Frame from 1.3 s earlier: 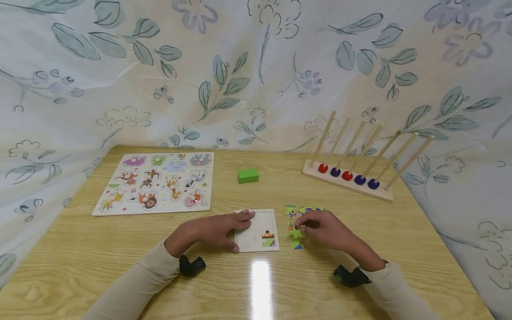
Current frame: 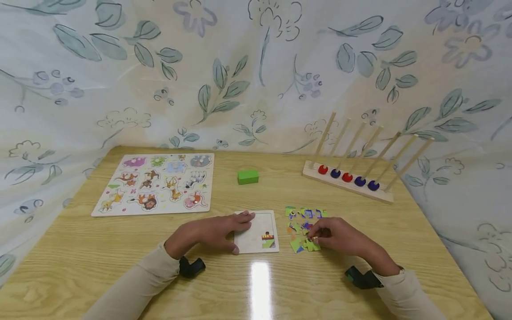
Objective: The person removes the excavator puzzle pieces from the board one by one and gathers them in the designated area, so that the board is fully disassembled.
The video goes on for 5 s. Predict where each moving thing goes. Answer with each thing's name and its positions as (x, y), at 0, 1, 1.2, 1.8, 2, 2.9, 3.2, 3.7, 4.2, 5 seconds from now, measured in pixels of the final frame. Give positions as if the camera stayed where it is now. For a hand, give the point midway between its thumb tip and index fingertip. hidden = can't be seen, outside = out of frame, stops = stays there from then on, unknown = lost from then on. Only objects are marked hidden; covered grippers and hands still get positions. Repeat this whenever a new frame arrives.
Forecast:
green and orange corner jigsaw piece: (268, 241) (268, 241) (268, 241) (268, 241) (268, 241) (268, 241) (269, 241) (269, 241) (267, 242) (280, 241)
right hand: (315, 240) (314, 241) (310, 238) (287, 237) (283, 237) (271, 233) (271, 235) (269, 234) (269, 241) (280, 234)

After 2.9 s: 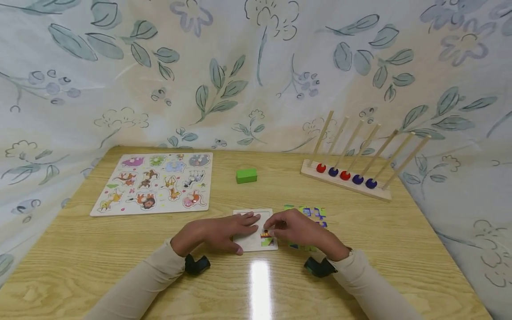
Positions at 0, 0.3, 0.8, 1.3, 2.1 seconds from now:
green and orange corner jigsaw piece: (267, 239) (267, 240) (267, 239) (266, 241) (279, 239)

